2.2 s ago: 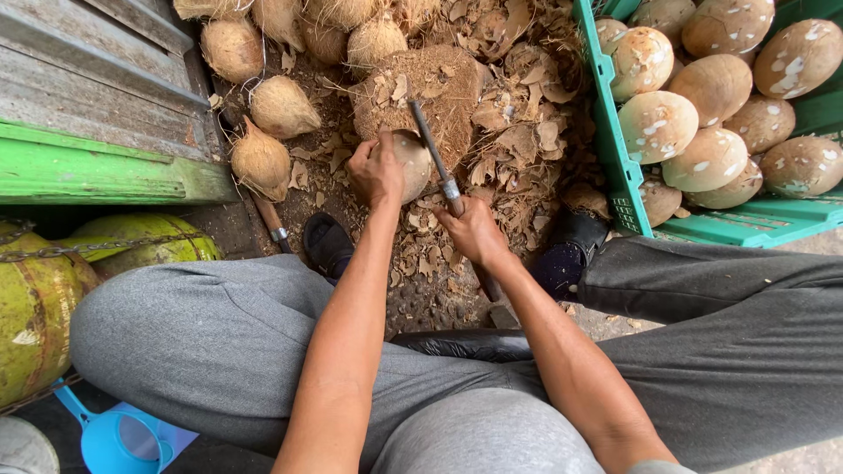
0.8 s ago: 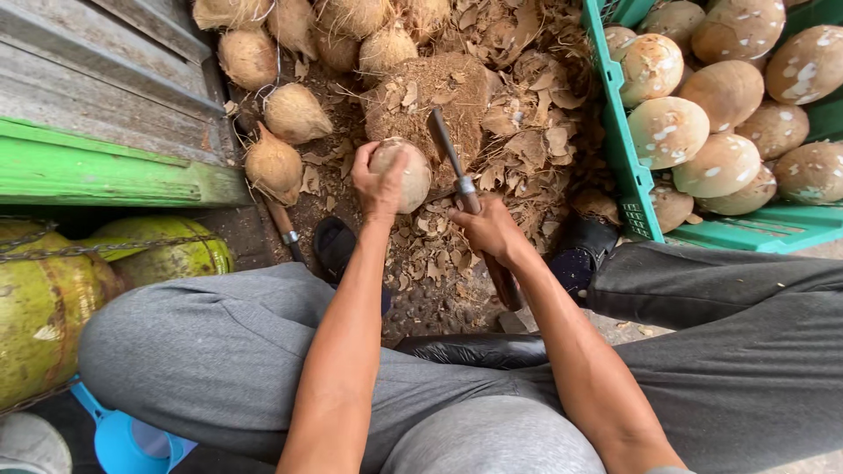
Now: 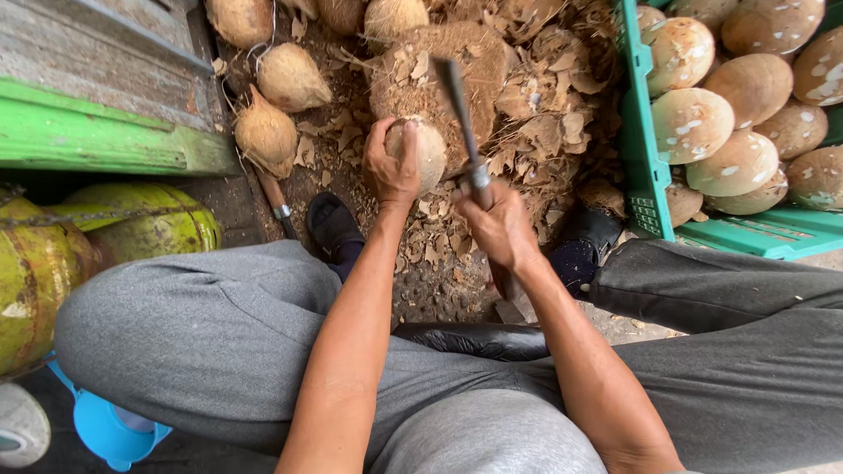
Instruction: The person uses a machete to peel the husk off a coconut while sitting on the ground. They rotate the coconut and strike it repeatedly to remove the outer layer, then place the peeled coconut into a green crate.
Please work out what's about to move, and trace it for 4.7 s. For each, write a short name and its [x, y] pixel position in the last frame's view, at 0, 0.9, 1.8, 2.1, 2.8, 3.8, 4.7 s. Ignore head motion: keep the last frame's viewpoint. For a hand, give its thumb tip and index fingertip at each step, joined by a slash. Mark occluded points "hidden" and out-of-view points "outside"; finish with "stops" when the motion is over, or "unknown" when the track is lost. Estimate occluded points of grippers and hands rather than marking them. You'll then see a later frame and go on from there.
machete with wooden handle: [479, 178] [491, 164] [476, 182] [486, 176] [494, 163] [466, 186] [470, 177]
left hand: [410, 124]/[396, 118] [402, 126]/[394, 123] [411, 118]/[386, 114] [414, 124]/[389, 120] [402, 129]/[384, 134] [394, 115]/[395, 124] [394, 116]/[397, 126]
right hand: [462, 201]/[468, 206] [462, 181]/[476, 206] [459, 200]/[475, 218] [466, 190]/[482, 212] [472, 186]/[488, 203] [447, 197]/[471, 214] [453, 195]/[465, 202]

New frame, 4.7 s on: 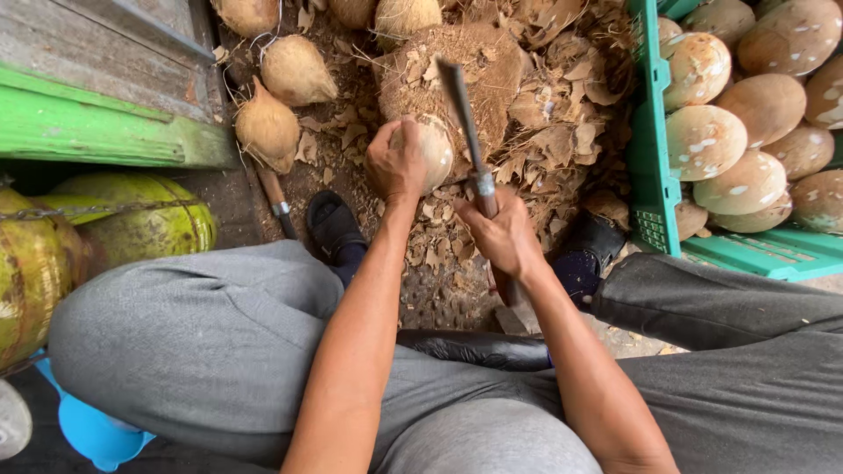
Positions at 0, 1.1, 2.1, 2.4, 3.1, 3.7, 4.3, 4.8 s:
machete with wooden handle: [483, 184] [486, 191] [474, 189] [485, 189] [512, 184] [481, 178] [501, 161] [487, 185]
left hand: [407, 114]/[408, 123] [420, 135]/[407, 131] [412, 119]/[401, 130] [410, 121]/[403, 124] [423, 103]/[401, 109] [416, 106]/[412, 131] stops
right hand: [465, 201]/[476, 210] [462, 206]/[480, 223] [459, 212]/[470, 231] [467, 218]/[482, 216] [494, 198]/[505, 215] [459, 189]/[469, 213] [475, 184]/[490, 207] [471, 209]/[487, 227]

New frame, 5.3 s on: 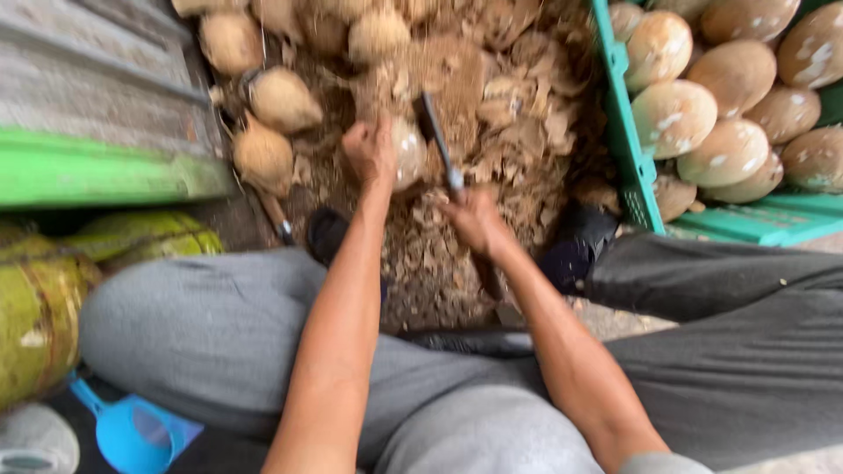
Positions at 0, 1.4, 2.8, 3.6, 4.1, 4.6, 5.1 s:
machete with wooden handle: [456, 184] [473, 183] [475, 177] [461, 185] [464, 185] [478, 173] [458, 188]
smooth peeled coconut: [396, 153] [413, 164] [413, 161] [412, 160] [400, 165] [394, 162] [392, 159]
left hand: [385, 116]/[377, 152] [396, 128]/[402, 152] [394, 128]/[391, 155] [402, 122]/[406, 136] [392, 126]/[395, 138] [414, 153]/[383, 139] [377, 120]/[380, 138]
right hand: [441, 208]/[452, 222] [468, 204]/[479, 218] [465, 200]/[480, 215] [450, 199]/[461, 216] [453, 204]/[464, 207] [460, 194]/[477, 214] [441, 194]/[452, 218]

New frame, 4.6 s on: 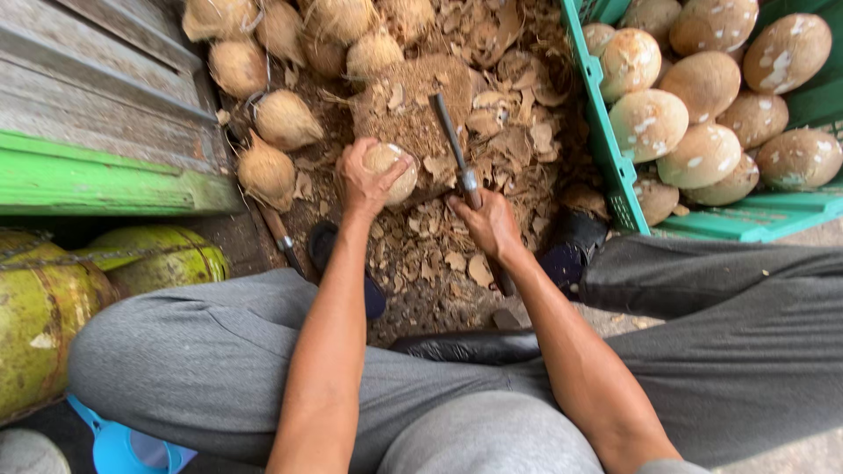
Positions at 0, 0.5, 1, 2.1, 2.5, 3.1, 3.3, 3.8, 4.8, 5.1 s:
machete with wooden handle: [469, 183] [450, 197] [445, 201] [449, 199] [447, 202] [458, 205] [456, 204] [459, 193] stops
smooth peeled coconut: [389, 174] [385, 171] [387, 174] [387, 177] [391, 179] [387, 173] [385, 174] [397, 173] [400, 170] [406, 167]
left hand: [408, 166]/[378, 153] [372, 134]/[374, 151] [378, 133]/[373, 149] [375, 142]/[384, 159] [376, 144]/[383, 166] [408, 163]/[381, 147] [378, 147]/[371, 148] [377, 143]/[389, 153] [381, 141]/[397, 151] [386, 137]/[398, 153]
right hand: [452, 203]/[469, 222] [434, 204]/[446, 227] [442, 215]/[444, 229] [445, 218]/[454, 230] [446, 218]/[453, 235] [448, 226]/[462, 239] [449, 228]/[459, 239] [447, 209]/[462, 229] [450, 212]/[465, 230] [450, 199]/[464, 221]

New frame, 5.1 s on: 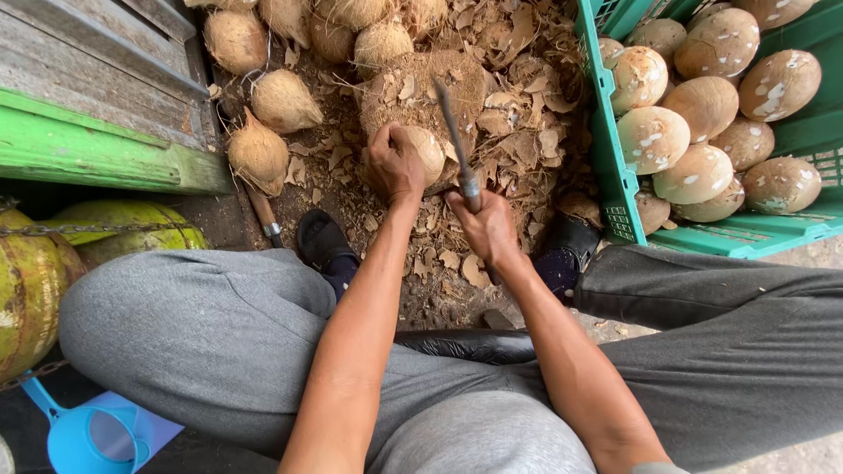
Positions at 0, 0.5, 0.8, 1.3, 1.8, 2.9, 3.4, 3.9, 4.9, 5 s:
machete with wooden handle: [469, 187] [468, 191] [478, 191] [481, 196] [446, 197] [490, 182] [534, 214] [529, 211] [580, 169] [570, 161]
smooth peeled coconut: [414, 157] [418, 162] [416, 159] [396, 170] [342, 163] [622, 20] stops
hairy coconut with pointed tip: [258, 154] [258, 154] [258, 154] [258, 154] [258, 154] [258, 154] [301, 67] [316, 87] [394, 153] [404, 148]
left hand: [394, 125]/[405, 142] [406, 125]/[413, 131] [405, 125]/[413, 134] [380, 138]/[382, 133] [352, 128]/[334, 141] [417, 30]/[409, 34] [335, 106]/[259, 63] [323, 70]/[272, 82] [413, 164]/[370, 125] [425, 175]/[373, 114]
right hand: [455, 193]/[468, 217] [451, 206]/[458, 224] [466, 209]/[484, 225] [473, 215]/[488, 227] [445, 212]/[453, 224] [475, 190]/[484, 213] [509, 221]/[516, 255] [508, 219]/[516, 248] [550, 178]/[549, 189] [543, 179]/[545, 188]

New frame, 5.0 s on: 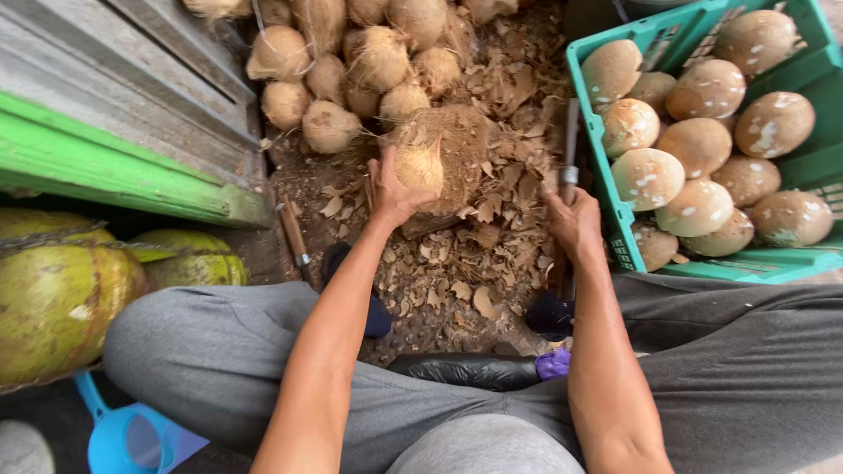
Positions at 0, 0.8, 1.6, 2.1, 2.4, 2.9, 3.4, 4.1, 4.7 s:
machete with wooden handle: [569, 179] [489, 160] [481, 171] [554, 181] [548, 179] [538, 108] [559, 152] [533, 124] [572, 191]
hairy coconut with pointed tip: [416, 166] [424, 152] [423, 156] [423, 150] [415, 142] [413, 139] [415, 132] [421, 137] [414, 135]
left hand: [437, 195]/[390, 141] [451, 178]/[400, 127] [451, 181]/[400, 128] [451, 178]/[394, 129] [443, 169]/[395, 134] [443, 170]/[392, 134] [444, 165]/[394, 136] [449, 168]/[398, 136] [442, 155]/[396, 137]
right hand: [544, 195]/[547, 205] [474, 184]/[482, 197] [466, 194]/[474, 207] [537, 181]/[531, 196] [535, 182]/[537, 197] [524, 117]/[528, 131] [541, 165]/[548, 178] [518, 136]/[522, 153] [553, 202]/[564, 222]

